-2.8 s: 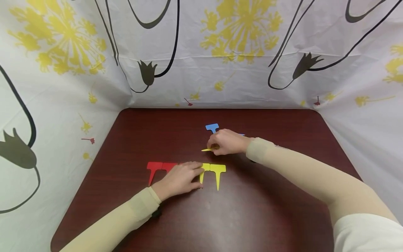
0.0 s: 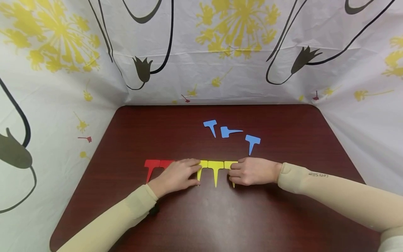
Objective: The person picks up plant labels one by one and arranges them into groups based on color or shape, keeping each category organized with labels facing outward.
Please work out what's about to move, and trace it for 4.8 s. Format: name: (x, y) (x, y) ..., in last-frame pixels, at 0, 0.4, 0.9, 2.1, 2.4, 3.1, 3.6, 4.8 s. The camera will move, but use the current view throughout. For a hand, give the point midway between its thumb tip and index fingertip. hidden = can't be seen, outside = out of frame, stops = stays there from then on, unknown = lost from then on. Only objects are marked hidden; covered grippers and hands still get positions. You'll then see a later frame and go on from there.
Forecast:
blue T-shaped plant label: (211, 126) (211, 126) (211, 126) (210, 126) (209, 125) (209, 125) (216, 129) (243, 151)
left hand: (204, 176) (205, 175) (215, 176) (221, 176) stops
right hand: (238, 175) (237, 174) (232, 145) (216, 130) (215, 129) (215, 129) (225, 134) (255, 158)

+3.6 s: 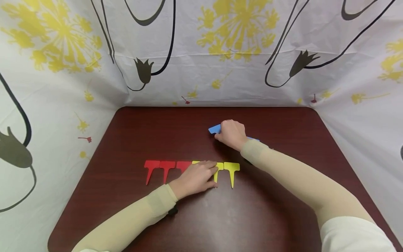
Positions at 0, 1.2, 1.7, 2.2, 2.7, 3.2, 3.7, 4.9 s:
blue T-shaped plant label: (216, 130) (243, 152) (250, 163) (249, 168) stops
right hand: (225, 135) (254, 159) (260, 171) (259, 177) (258, 179) (257, 180) (260, 165) (240, 133)

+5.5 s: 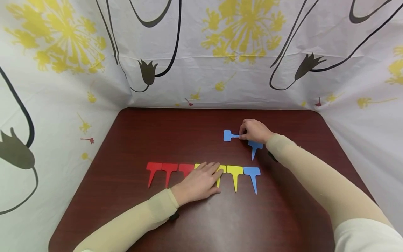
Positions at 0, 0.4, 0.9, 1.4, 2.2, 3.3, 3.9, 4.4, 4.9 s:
blue T-shaped plant label: (230, 136) (230, 135) (231, 134) (237, 134) (256, 143) (271, 164) (270, 172) stops
right hand: (244, 137) (244, 138) (246, 138) (252, 139) (271, 151) (284, 178) (282, 187) stops

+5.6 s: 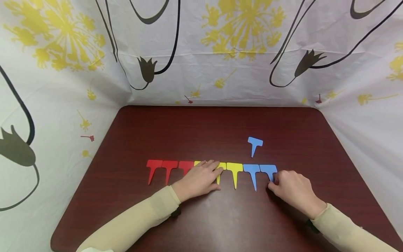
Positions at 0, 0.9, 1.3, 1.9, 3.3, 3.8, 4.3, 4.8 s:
blue T-shaped plant label: (254, 144) (254, 144) (255, 144) (252, 143) (291, 163) (290, 169) stops
right hand: (280, 186) (265, 161) (260, 159) (262, 159) (307, 181) (305, 188) (304, 191) unknown

